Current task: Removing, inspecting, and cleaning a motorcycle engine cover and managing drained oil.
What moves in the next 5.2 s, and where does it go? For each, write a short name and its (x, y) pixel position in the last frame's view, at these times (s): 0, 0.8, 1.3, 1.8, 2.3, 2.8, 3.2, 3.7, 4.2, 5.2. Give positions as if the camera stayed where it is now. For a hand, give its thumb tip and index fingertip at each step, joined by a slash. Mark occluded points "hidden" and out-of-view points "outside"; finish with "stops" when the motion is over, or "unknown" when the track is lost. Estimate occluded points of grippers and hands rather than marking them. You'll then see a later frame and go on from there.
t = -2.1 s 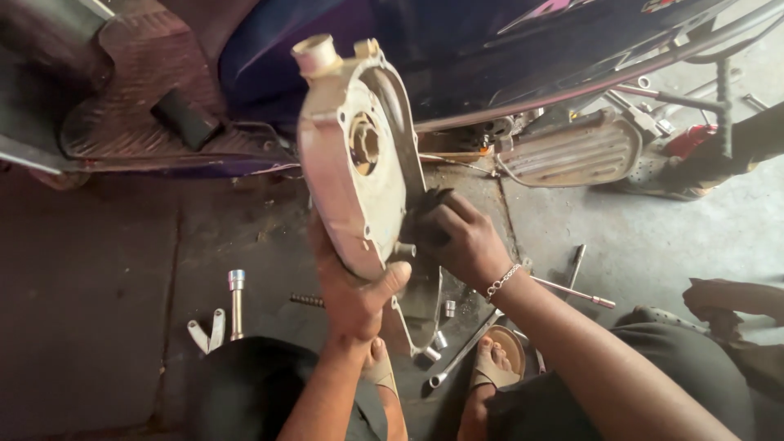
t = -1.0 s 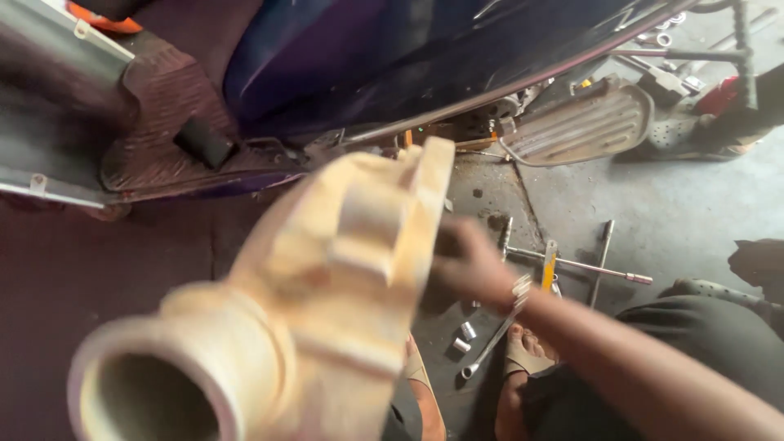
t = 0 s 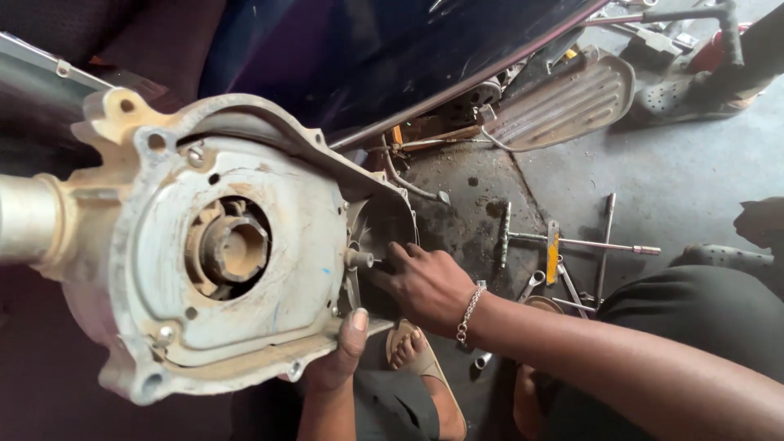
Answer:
silver engine cover: (233, 245) (238, 223) (260, 236) (239, 255) (229, 264) (200, 241) (217, 247) (225, 252) (205, 268) (252, 234)
dark cleaning rag: (380, 284) (391, 273) (483, 265) (494, 253) (497, 246) (489, 243) (491, 239) (471, 300) (435, 324) (507, 290)
left hand: (359, 320)/(315, 272) (340, 307)/(281, 267) (347, 382)/(309, 334) unknown
right hand: (398, 298)/(370, 269) (391, 278)/(367, 263) (455, 286)/(471, 275) (469, 259)/(476, 261) (464, 246)/(466, 251) (463, 242)/(462, 233) (445, 233)/(454, 226) (410, 263)/(419, 267) (392, 284)/(392, 304) (512, 260)/(501, 237)

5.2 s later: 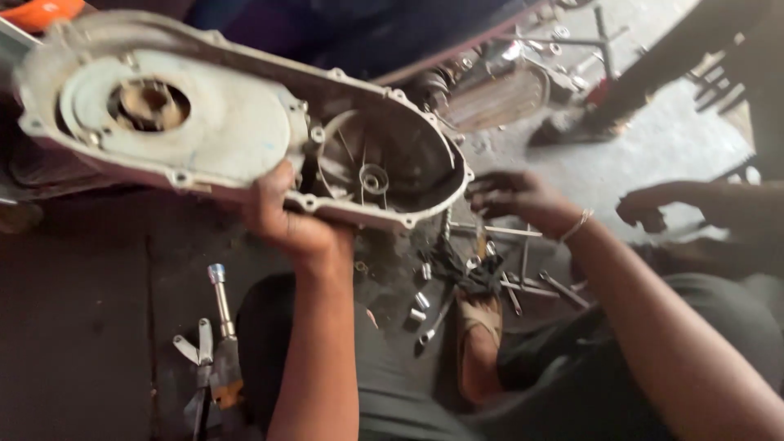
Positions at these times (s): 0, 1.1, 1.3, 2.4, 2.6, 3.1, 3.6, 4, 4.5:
silver engine cover: (251, 132) (432, 262) (452, 252) (436, 213) (432, 214) (456, 246) (442, 260) (437, 223) (434, 250)
left hand: (281, 175)/(266, 137) (404, 254)/(410, 241) (425, 238)/(428, 231) (435, 209)/(427, 209) (428, 214)/(427, 216) (418, 227)/(422, 235) (408, 245)/(406, 249) (437, 228)/(438, 230) (409, 236)/(409, 236)
right hand: (483, 202)/(470, 186) (493, 181)/(511, 191) (487, 191)/(499, 197) (441, 149)/(442, 154) (422, 156)/(421, 157) (419, 153)/(416, 156) (417, 146)/(411, 151) (425, 156)/(423, 150) (485, 144)/(478, 149)

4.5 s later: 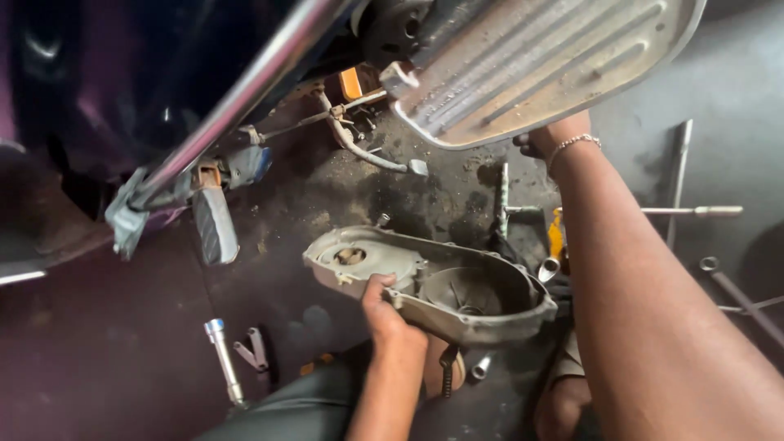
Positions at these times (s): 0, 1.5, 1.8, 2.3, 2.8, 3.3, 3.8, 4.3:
left hand: (389, 274)/(400, 263) (383, 282)/(387, 265) (385, 283)/(389, 267) (391, 284)/(394, 268) (401, 292)/(393, 274) (413, 293)/(417, 279) (410, 293)/(401, 275) (410, 287)/(398, 279)
right hand: (526, 92)/(519, 97) (524, 113)/(525, 111) (522, 112)/(523, 111) (518, 113)/(519, 117) (518, 119)/(519, 121) (512, 121)/(514, 122) (515, 120)/(517, 120) (543, 182)/(555, 185)

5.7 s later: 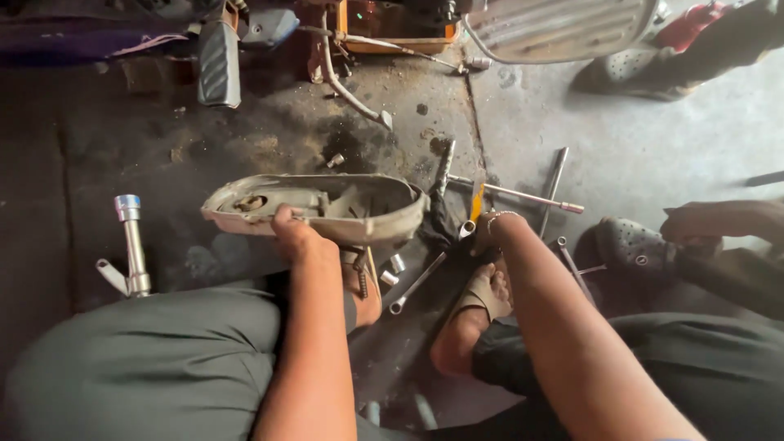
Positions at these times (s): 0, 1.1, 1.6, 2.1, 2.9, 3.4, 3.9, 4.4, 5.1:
orange oil drain tray: (394, 25) (394, 25) (406, 41) (413, 51) (526, 96) (530, 112) (532, 121) (530, 122) (509, 153)
left hand: (301, 210)/(298, 216) (297, 225)/(309, 220) (298, 231)/(308, 234) (297, 230)/(308, 228) (305, 220)/(314, 214) (304, 222)/(315, 216) (308, 222)/(317, 220) (306, 222)/(315, 219) (310, 219)/(311, 236)
right hand: (472, 258)/(484, 251) (431, 170)/(441, 166) (454, 24)/(436, 30) (455, 54)/(443, 61) (583, 96)/(575, 104) (582, 121)/(574, 128) (583, 145)/(577, 150) (583, 143)/(575, 149) (595, 154)/(586, 159)

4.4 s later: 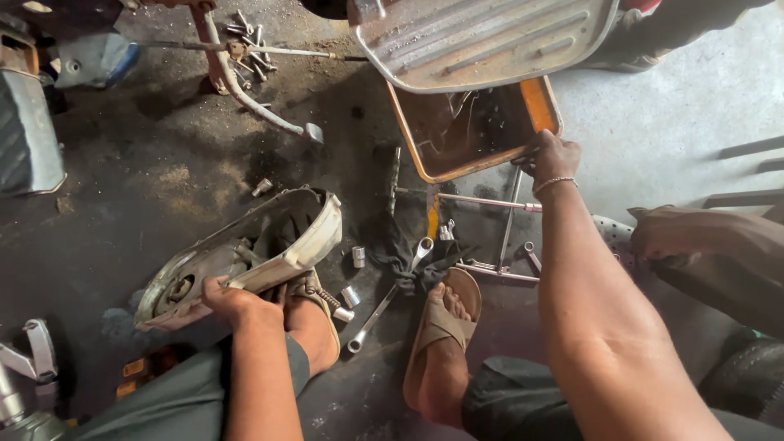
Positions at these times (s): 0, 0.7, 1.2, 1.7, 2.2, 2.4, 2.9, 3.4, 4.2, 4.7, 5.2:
orange oil drain tray: (473, 120) (454, 158) (442, 151) (440, 164) stops
left hand: (216, 273)/(236, 259) (225, 264)/(235, 279) (228, 273)/(221, 308) (238, 252)/(176, 291) (418, 272)/(398, 236) (351, 344)/(340, 293) (348, 369)/(355, 301) (354, 366)/(361, 305) (366, 377)/(369, 321) stops
right hand: (539, 134)/(531, 141) (554, 147)/(545, 153) (543, 153)/(531, 149) (530, 157)/(525, 167) (490, 151)/(490, 148) (487, 153)/(483, 143) (473, 145)/(475, 136) (459, 149)/(463, 143) (468, 96)/(464, 95) (485, 54)/(467, 49) (439, 123)/(449, 105)

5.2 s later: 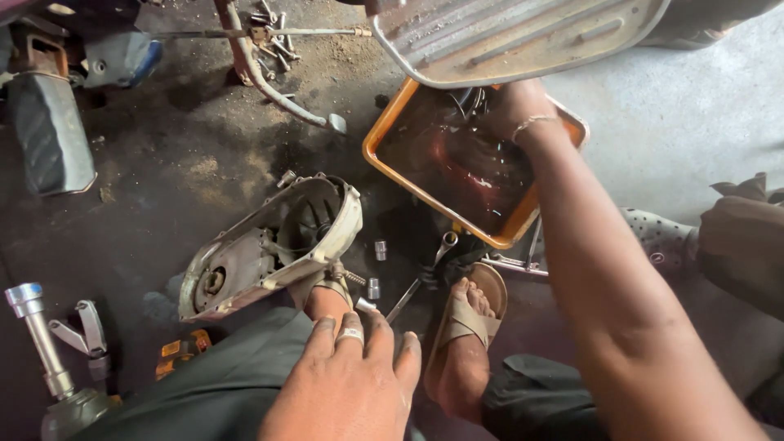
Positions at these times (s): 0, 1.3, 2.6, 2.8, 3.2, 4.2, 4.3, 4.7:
dark cleaning rag: (451, 260) (451, 260) (425, 244) (416, 248) (392, 280) (392, 153) (445, 163) (504, 308)
left hand: (397, 383)/(401, 331) (391, 277)/(385, 222) (8, 218)/outside outside (150, 291)/(119, 149) (353, 200)/(347, 85) (428, 226)/(402, 121) (457, 213)/(435, 226)
right hand: (471, 108)/(482, 88) (377, 222)/(362, 213) (421, 253)/(446, 252) (422, 246)/(423, 241) (393, 228)/(382, 205) (369, 148)/(352, 160) (433, 189)/(421, 192) (532, 322)/(519, 308)

